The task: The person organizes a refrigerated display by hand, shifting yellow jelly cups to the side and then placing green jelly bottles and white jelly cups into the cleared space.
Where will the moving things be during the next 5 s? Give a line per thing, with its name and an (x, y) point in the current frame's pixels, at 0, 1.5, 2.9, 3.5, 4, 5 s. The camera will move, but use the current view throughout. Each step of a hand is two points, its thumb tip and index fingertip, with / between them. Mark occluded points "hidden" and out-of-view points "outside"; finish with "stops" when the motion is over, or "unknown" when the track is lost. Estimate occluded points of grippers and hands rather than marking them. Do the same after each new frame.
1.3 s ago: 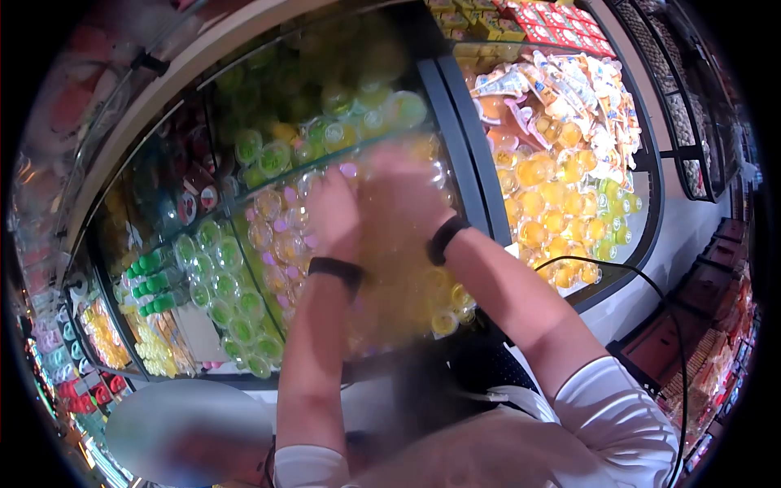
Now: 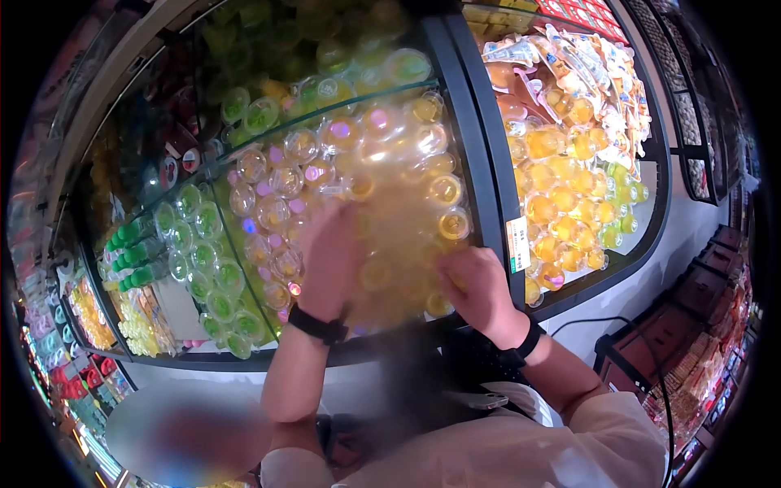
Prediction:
left hand: (361, 241)/(356, 208) (388, 224)/(389, 203) (396, 264)/(381, 222) (382, 263)/(378, 243) (390, 257)/(390, 225) (426, 331)/(425, 286)
right hand: (446, 276)/(445, 268) (470, 219)/(447, 205) (429, 212)/(412, 181) (416, 258)/(403, 240) (434, 249)/(422, 227) (429, 358)/(441, 312)

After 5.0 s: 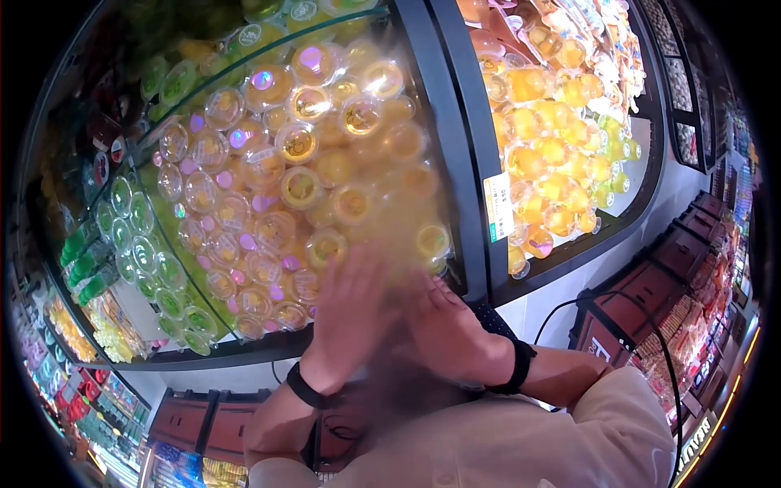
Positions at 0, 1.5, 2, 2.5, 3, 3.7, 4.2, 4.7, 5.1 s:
green jelly cup: hidden hidden hidden hidden hidden hidden (149, 84) (175, 43) (180, 49)
left hand: (391, 313)/(385, 261) (163, 125)/(134, 105) (160, 130)/(147, 111) (162, 131)/(158, 97) (135, 101)/(122, 93) (146, 99)/(138, 104) (82, 122)/(86, 124) (139, 90)/(129, 76) (145, 91)/(152, 86)
right hand: (398, 345)/(408, 289) (188, 70)/(201, 63) (192, 71)/(198, 62) (182, 90)/(188, 82) (181, 73)/(189, 69) (178, 87)/(184, 83) (155, 79)/(148, 59) (184, 44)/(186, 26) (194, 46)/(190, 30)

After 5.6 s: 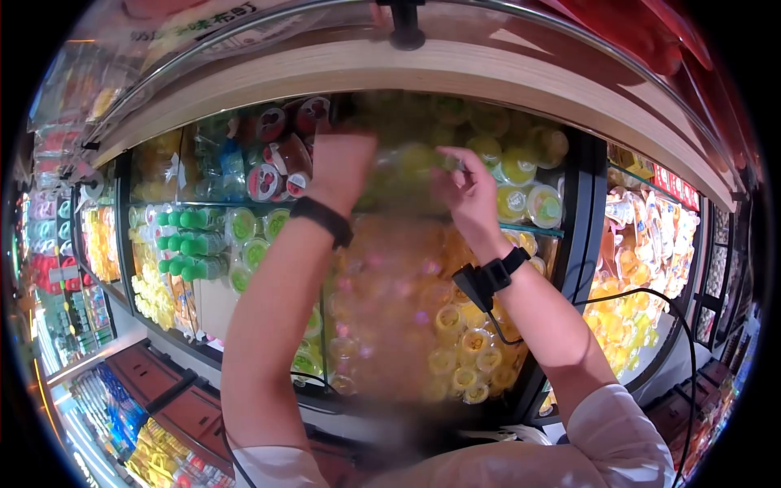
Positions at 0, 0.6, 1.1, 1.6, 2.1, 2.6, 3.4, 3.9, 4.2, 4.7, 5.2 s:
green jelly cup: hidden hidden hidden hidden hidden (418, 177) (425, 179) (442, 262) stops
green jelly cup: hidden hidden hidden hidden hidden hidden (345, 155) (367, 207) (390, 212) (359, 122) hidden
green jelly cup: (421, 165) (370, 164) hidden hidden hidden hidden hidden hidden hidden hidden hidden
left hand: (359, 158)/(361, 142) (354, 137)/(351, 118) (365, 147)/(364, 98) (349, 155)/(362, 114) (348, 162)/(359, 115) (352, 160)/(360, 117) (345, 179)/(332, 137) (390, 242)/(358, 195) (411, 255)/(379, 193) (368, 221)/(352, 172) (356, 148)/(355, 135)
right hand: (436, 176)/(437, 155) (364, 177)/(361, 144) (388, 173)/(393, 162) (383, 189)/(375, 164) (387, 168)/(381, 159) (435, 196)/(438, 174) (443, 206)/(442, 177) (443, 275)/(438, 246) (397, 224)/(388, 184) (375, 123)/(371, 114) (374, 145)/(367, 136)

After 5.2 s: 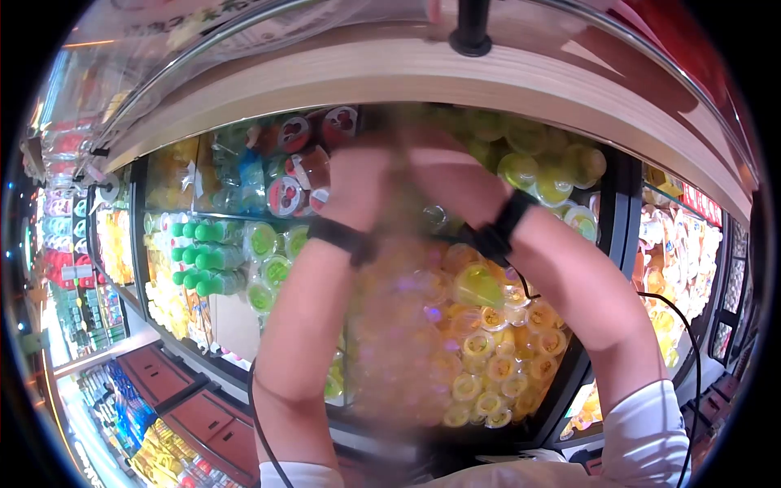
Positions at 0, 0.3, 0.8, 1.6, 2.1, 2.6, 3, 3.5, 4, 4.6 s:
orange jelly cup: (446, 177) (446, 177) (446, 177) (446, 177) (446, 177) (446, 177) (446, 177) (445, 163) (444, 142) (445, 135)
green jelly cup: (478, 285) (478, 285) (477, 282) (391, 139) (411, 141) hidden hidden hidden hidden hidden
left hand: (385, 163)/(384, 148) (377, 170)/(381, 153) (369, 172)/(370, 157) (374, 153)/(362, 109) (397, 152)/(399, 113) (391, 140)/(392, 106) (395, 147)/(382, 120) (396, 149)/(393, 120) (456, 177)/(426, 109) (445, 161)/(449, 113)
right hand: (406, 161)/(398, 151) (475, 311)/(465, 261) (501, 309)/(492, 282) (424, 140)/(403, 119) (454, 168)/(447, 161) (455, 147)/(452, 148) (466, 135)/(462, 132) (451, 176)/(450, 167) (488, 138)/(476, 126) (469, 186)/(458, 171)

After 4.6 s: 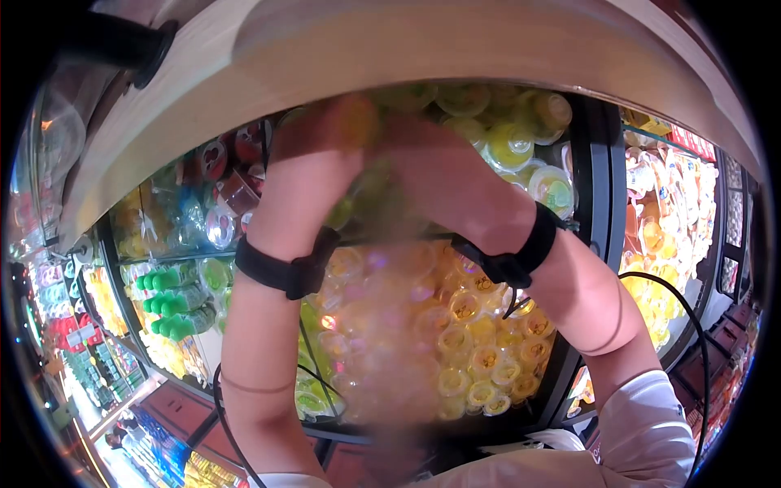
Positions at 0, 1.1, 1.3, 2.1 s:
left hand: (363, 151)/(355, 93) (316, 184)/(308, 148) (331, 209)/(330, 170) (354, 210)/(342, 158)
right hand: (399, 172)/(383, 157) (378, 224)/(373, 179) (358, 221)/(348, 168) (398, 196)/(397, 182)

